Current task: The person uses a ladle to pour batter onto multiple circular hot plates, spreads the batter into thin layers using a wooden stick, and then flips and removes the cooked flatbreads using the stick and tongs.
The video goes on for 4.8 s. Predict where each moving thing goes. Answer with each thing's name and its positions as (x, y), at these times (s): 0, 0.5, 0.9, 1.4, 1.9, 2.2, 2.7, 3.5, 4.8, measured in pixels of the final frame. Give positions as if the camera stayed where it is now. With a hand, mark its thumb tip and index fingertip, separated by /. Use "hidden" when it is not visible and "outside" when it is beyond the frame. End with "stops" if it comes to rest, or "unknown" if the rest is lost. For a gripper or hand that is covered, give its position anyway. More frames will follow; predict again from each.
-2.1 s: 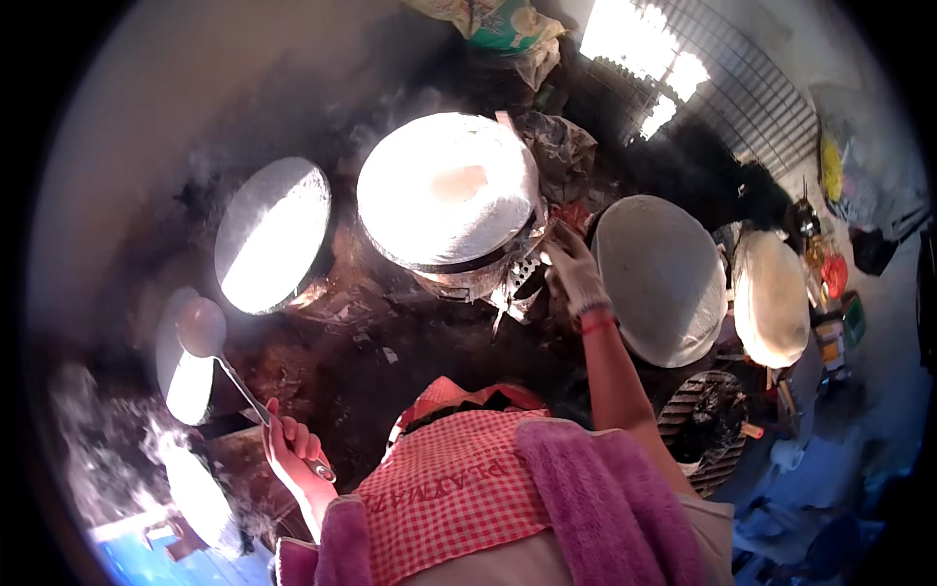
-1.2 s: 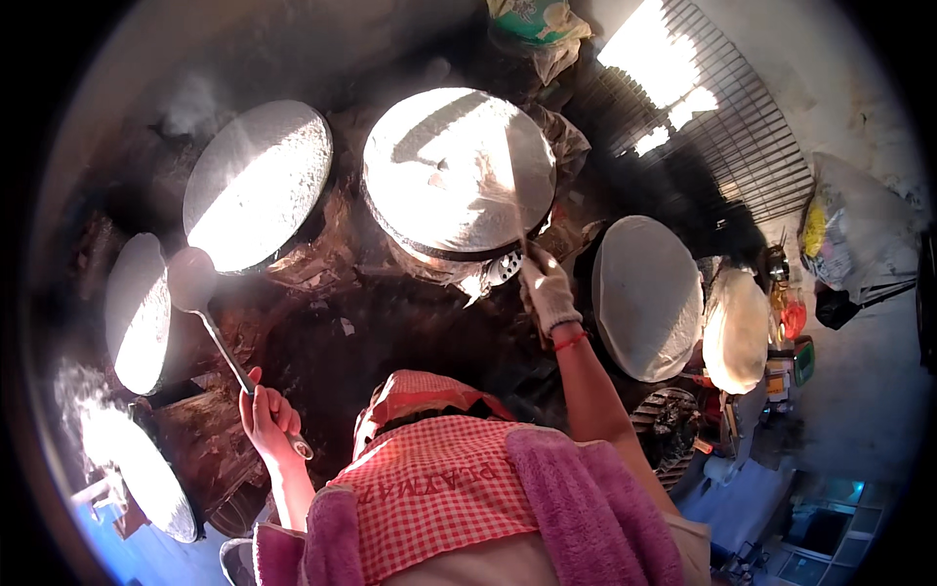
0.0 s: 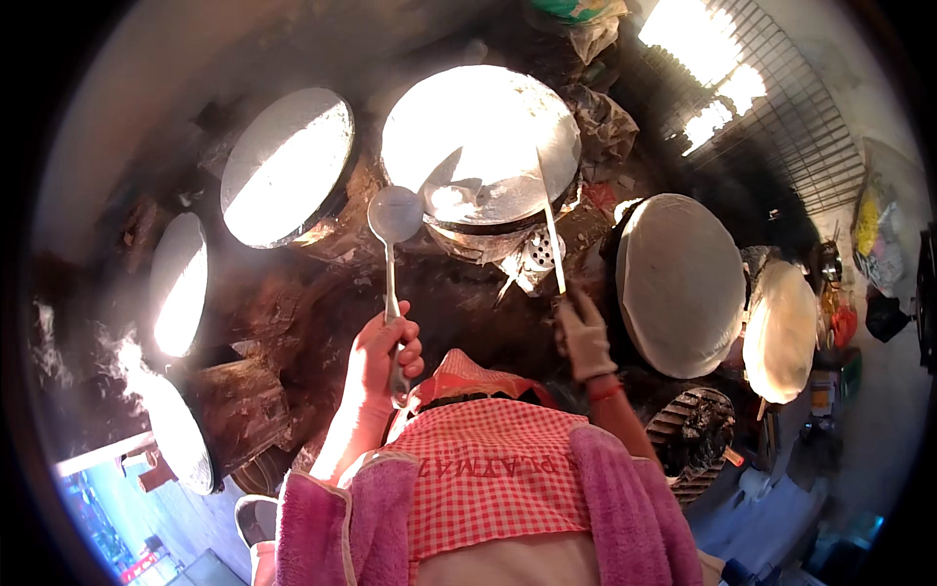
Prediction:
metal ladle: (391, 278) (325, 237) (325, 253) (365, 261) (370, 241) (373, 234) (434, 258) (470, 338) (334, 548)
long flat wooden stick: (550, 227) (503, 214) (575, 273) (605, 243) (692, 178) (784, 151) (897, 299) (796, 381) (322, 549)
thin round flatbread: (681, 286) (681, 286) (681, 286) (681, 286) (699, 253) (742, 242) (818, 253) (773, 323) hidden
left hand: (398, 317)/(406, 305) (304, 310)/(337, 288) (297, 305)/(324, 292) (331, 320)/(363, 302) (336, 301)/(369, 284) (339, 286)/(372, 272) (384, 327)/(421, 307) (397, 435)/(466, 392) (354, 555)/(363, 557)
right hand: (554, 308)/(553, 294) (536, 295)/(542, 265) (575, 334)/(593, 318) (640, 327)/(648, 314) (736, 282)/(737, 270) (793, 256)/(797, 238) (884, 291)/(884, 299) (795, 387)/(796, 389) (337, 552)/(329, 541)

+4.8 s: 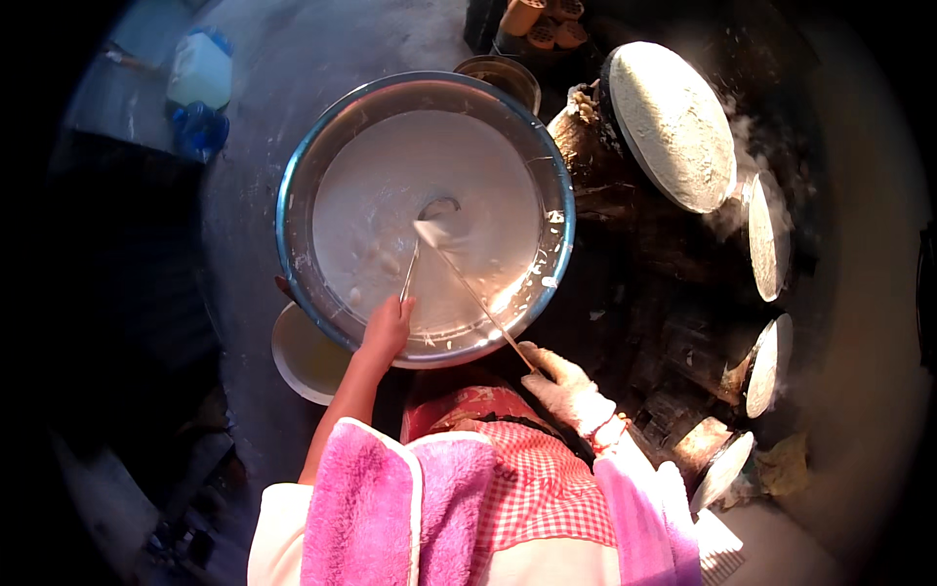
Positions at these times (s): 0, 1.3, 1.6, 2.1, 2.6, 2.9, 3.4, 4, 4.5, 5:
metal ladle: (413, 261) (363, 376) (360, 281) (388, 312) (290, 259) (345, 300) (451, 275) (701, 499) (645, 585) (648, 572)
long flat wooden stick: (480, 303) (503, 353) (564, 260) (568, 288) (556, 241) (559, 256) (606, 302) (638, 550) outside (598, 582)
left hand: (411, 304)/(401, 315) (343, 383)/(380, 386) (376, 378)/(382, 344) (383, 346)/(398, 342) (315, 378)/(332, 340) (343, 343)/(362, 336) (451, 338)/(452, 328) (704, 491)/(692, 502) (656, 567)/(658, 572) (645, 570)/(644, 569)
right hand: (528, 380)/(524, 348) (600, 419)/(575, 390) (616, 405)/(628, 369) (580, 402)/(595, 371) (569, 377)/(586, 341) (568, 384)/(587, 348) (584, 417)/(602, 393) (596, 558)/(599, 554) (574, 585)/(570, 582) (592, 569)/(587, 572)

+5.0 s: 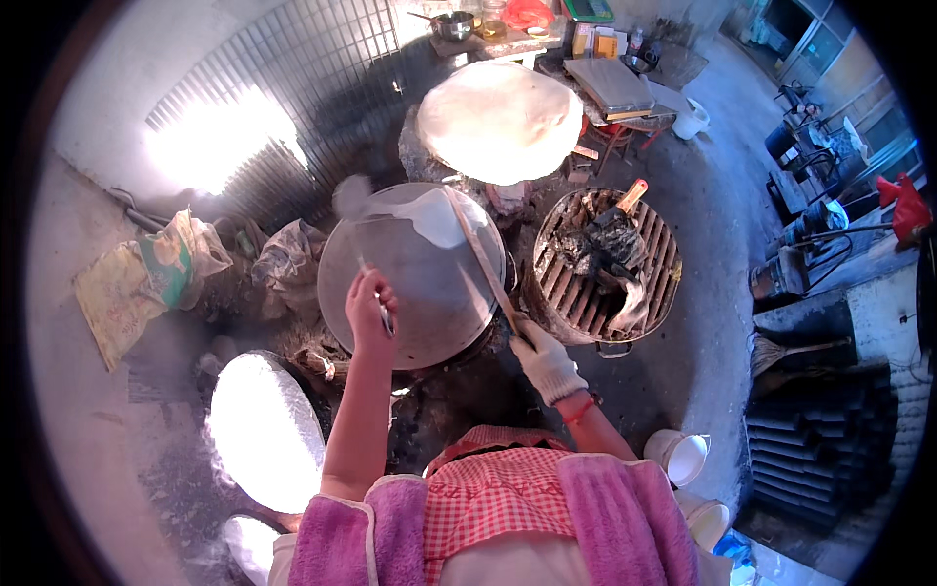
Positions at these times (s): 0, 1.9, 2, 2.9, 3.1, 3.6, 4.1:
metal ladle: (363, 256) (295, 479) (295, 482) (282, 484) (276, 468) (285, 419) (352, 399)
long flat wooden stick: (483, 264) (396, 255) (392, 266) (387, 273) (414, 210) (389, 274) (394, 311)
left hand: (375, 272)/(374, 267) (350, 493)/(334, 482) (352, 495)/(335, 485) (333, 494)/(319, 483) (325, 487)/(314, 475) (329, 458)/(319, 447) (397, 451)/(361, 433)
right hand: (516, 338)/(518, 318) (452, 281)/(447, 279) (449, 285)/(443, 282) (466, 250)/(451, 244) (482, 229)/(469, 223) (465, 256)/(448, 247) (488, 296)/(474, 291)

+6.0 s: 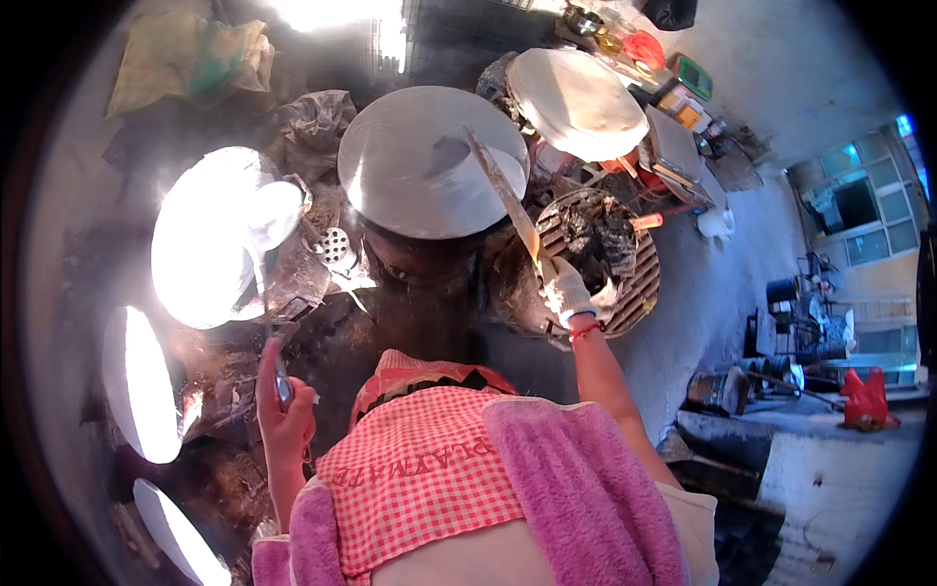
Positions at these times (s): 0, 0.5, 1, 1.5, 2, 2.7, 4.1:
metal ladle: (263, 293) (649, 254) (739, 226) (235, 188) (377, 243) (384, 240) outside
long flat wooden stick: (508, 198) (479, 164) (522, 200) (451, 189) (460, 211) (494, 193) outside
left hand: (311, 392)/(278, 349) (612, 361)/(629, 335) (652, 427)/(664, 440) (234, 337)/(238, 292) (376, 275)/(385, 266) (398, 338)/(407, 290) outside
right hand: (541, 274)/(543, 266) (530, 227)/(522, 227) (525, 239)/(522, 229) (484, 243)/(479, 234) (521, 256)/(509, 242) (521, 245)/(513, 234) outside

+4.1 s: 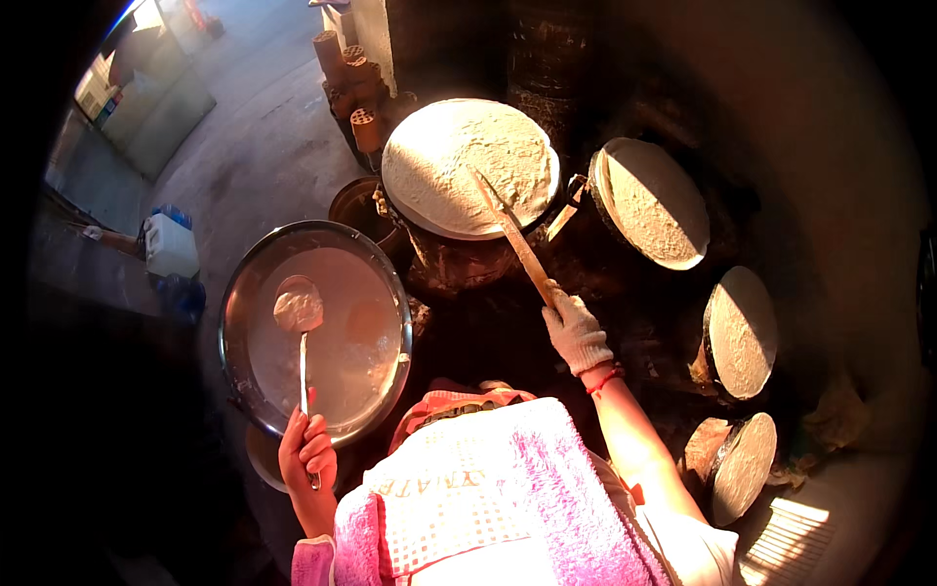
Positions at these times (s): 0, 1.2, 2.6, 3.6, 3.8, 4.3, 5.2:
metal ladle: (303, 366) (428, 259) (301, 333) (313, 380) (295, 380) (282, 365) (337, 296)
long flat wooden stick: (512, 234) (526, 227) (490, 203) (520, 138) (471, 179) (429, 224) (590, 144)
left hand: (297, 417)/(310, 391) (411, 329)/(426, 302) (287, 377)/(305, 354) (301, 428)/(328, 403) (286, 425)/(314, 403) (271, 415)/(297, 392) (321, 358)/(349, 328)
right hand: (547, 310)/(552, 285) (571, 290)/(562, 289) (522, 274)/(525, 251) (556, 204)/(557, 204) (522, 244)/(521, 239) (447, 267)/(449, 267) (552, 180)/(555, 172)

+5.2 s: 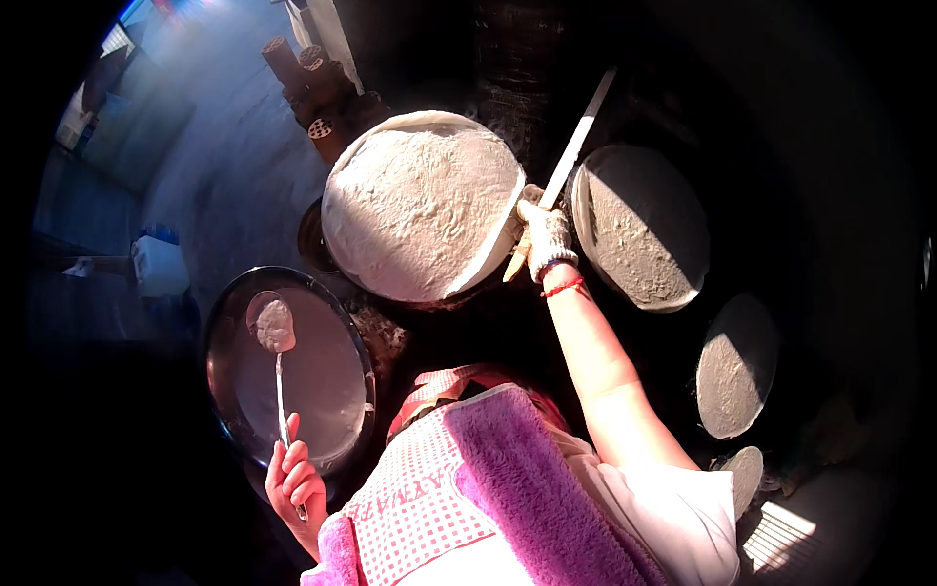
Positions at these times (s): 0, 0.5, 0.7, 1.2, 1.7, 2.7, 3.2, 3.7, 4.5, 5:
metal ladle: (280, 384) (270, 407) (273, 410) (270, 429) (267, 422) outside outside (311, 524) (310, 417) (341, 418)
long flat wooden stick: (568, 158) (553, 129) (554, 121) (534, 86) (750, 377) outside outside (417, 491) (305, 380) (345, 375)
thin round flatbread: (423, 205) (430, 201) (428, 199) (408, 191) (561, 364) outside outside hidden hidden hidden
left hand: (275, 444)/(294, 416) (275, 457)/(288, 429) (278, 461)/(290, 434) (277, 475)/(287, 453) (244, 489)/(269, 466) outside outside (308, 537)/(322, 528) (340, 431)/(348, 424) (317, 450)/(320, 449)
right hand: (520, 205)/(525, 193) (519, 176)/(535, 163) (514, 177)/(528, 176) (484, 142)/(497, 138) (661, 414)/(672, 392) outside outside (479, 550)/(482, 529) (336, 450)/(348, 445) (381, 462)/(385, 452)

